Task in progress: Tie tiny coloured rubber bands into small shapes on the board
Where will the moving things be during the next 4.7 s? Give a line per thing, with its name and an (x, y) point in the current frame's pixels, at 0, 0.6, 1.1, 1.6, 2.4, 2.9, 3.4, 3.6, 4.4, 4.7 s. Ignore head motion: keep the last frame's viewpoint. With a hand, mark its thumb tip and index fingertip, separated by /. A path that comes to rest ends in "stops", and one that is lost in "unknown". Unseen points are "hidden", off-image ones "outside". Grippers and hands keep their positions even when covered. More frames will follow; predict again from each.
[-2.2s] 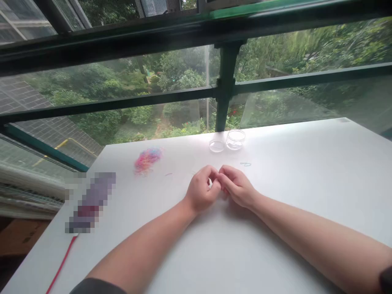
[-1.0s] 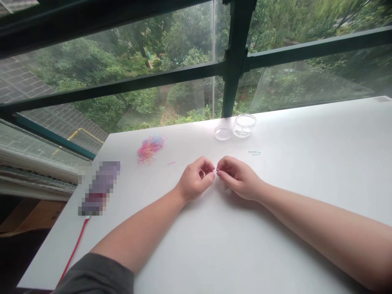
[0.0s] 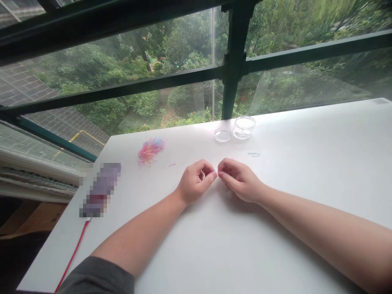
tiny pink rubber band: (217, 173) (210, 164) (219, 176) (218, 175) (216, 176) (217, 173) (218, 172) (218, 165) (218, 171) (217, 172)
left hand: (216, 174)/(213, 177) (194, 160)/(192, 164) (218, 180)/(216, 181) (217, 178)/(215, 177) (214, 178)/(214, 175) (214, 174)/(214, 175) (215, 172)/(213, 176) (210, 167)/(208, 171) (214, 176)/(213, 173) (213, 174)/(211, 174)
right hand: (221, 175)/(223, 178) (226, 168)/(228, 171) (221, 177)/(223, 176) (222, 169)/(222, 180) (219, 176)/(223, 182) (219, 178)/(221, 177) (222, 172)/(225, 176) (226, 164)/(229, 168) (221, 172)/(222, 175) (221, 173)/(222, 175)

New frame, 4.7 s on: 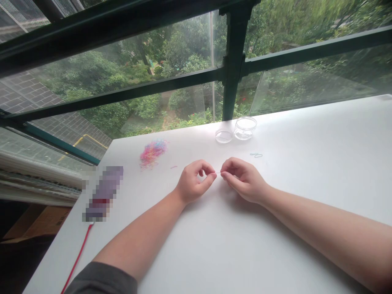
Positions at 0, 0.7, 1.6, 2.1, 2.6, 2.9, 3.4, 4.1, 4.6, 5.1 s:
tiny pink rubber band: (219, 173) (219, 176) (220, 176) (219, 174) (219, 174) (216, 166) (175, 168) (171, 168) (174, 167) (176, 167)
left hand: (215, 176)/(213, 175) (216, 179)/(212, 179) (217, 180)/(213, 180) (216, 176)/(214, 179) (215, 176)/(212, 178) (200, 164)/(198, 167) (175, 168)/(174, 169) (169, 170)/(170, 169) (172, 167)/(175, 169) (175, 166)/(177, 166)
right hand: (223, 174)/(224, 177) (222, 176)/(226, 178) (223, 176)/(225, 179) (225, 172)/(227, 178) (226, 174)/(229, 179) (231, 169)/(237, 174) (219, 187)/(225, 189) (219, 193)/(225, 194) stops

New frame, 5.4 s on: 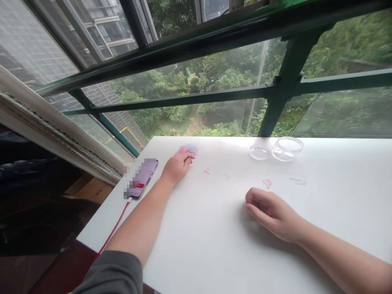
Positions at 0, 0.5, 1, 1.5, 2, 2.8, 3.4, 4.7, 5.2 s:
tiny pink rubber band: hidden hidden hidden hidden hidden hidden hidden (178, 161) (231, 192)
left hand: (189, 160)/(194, 160) (179, 166)/(179, 168) (181, 165)/(182, 166) (188, 150)/(189, 149) (189, 149)/(189, 149) (179, 149)/(182, 148) (180, 157)/(180, 156) (178, 162)/(174, 164) (229, 191)/(225, 194)
right hand: (248, 207)/(255, 213) (248, 207)/(255, 215) (248, 206)/(256, 215) (246, 206)/(252, 212) (247, 208)/(252, 212) (246, 209)/(251, 212) (246, 209)/(251, 213) (245, 208)/(250, 212) (247, 208)/(246, 204)

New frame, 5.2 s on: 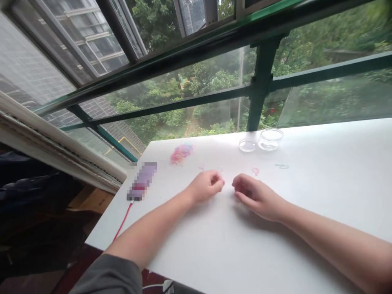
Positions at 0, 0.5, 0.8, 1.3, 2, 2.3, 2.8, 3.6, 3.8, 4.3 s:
tiny pink rubber band: (224, 184) (241, 189) stops
left hand: (221, 182)/(219, 186) (241, 190)/(238, 193) (240, 191)/(237, 192) stops
right hand: (238, 195)/(237, 192) (246, 196)/(234, 180) (247, 192)/(243, 191) (247, 192)/(244, 188) (246, 193)/(247, 196) (246, 190)/(248, 195) (247, 190)/(245, 192) stops

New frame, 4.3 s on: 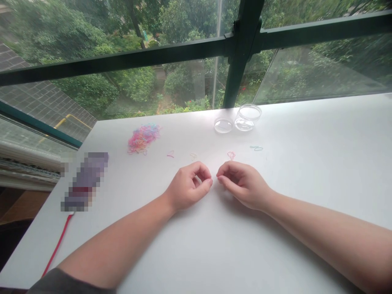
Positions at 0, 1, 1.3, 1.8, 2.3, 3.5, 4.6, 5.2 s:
tiny pink rubber band: (214, 179) (215, 181) (214, 178) (214, 179) (215, 177) (207, 172) (207, 178) (158, 154)
left hand: (211, 182)/(209, 181) (212, 183)/(211, 185) (210, 187)/(204, 188) (211, 181)/(208, 184) (210, 180)/(207, 183) (208, 173)/(204, 176) (211, 180)/(206, 183) (157, 154)/(159, 154)
right hand: (222, 180)/(221, 182) (222, 182)/(222, 186) (224, 176)/(227, 181) (221, 180)/(223, 185) (223, 175)/(225, 182) (218, 183)/(216, 177) (227, 167)/(230, 174) (221, 182)/(226, 187)

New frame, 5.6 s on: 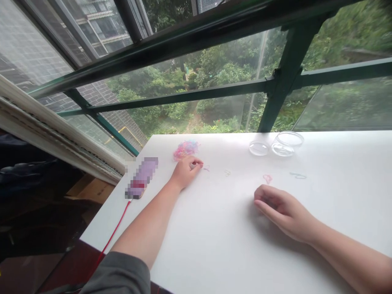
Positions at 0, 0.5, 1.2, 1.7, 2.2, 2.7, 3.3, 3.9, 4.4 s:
left hand: (201, 165)/(202, 166) (201, 169)/(204, 166) (204, 168)/(207, 168) (206, 168)/(208, 169) (207, 168)/(209, 167) (176, 151)/(180, 151) (183, 163)/(186, 162) (180, 159)/(180, 159) (182, 158)/(182, 156)

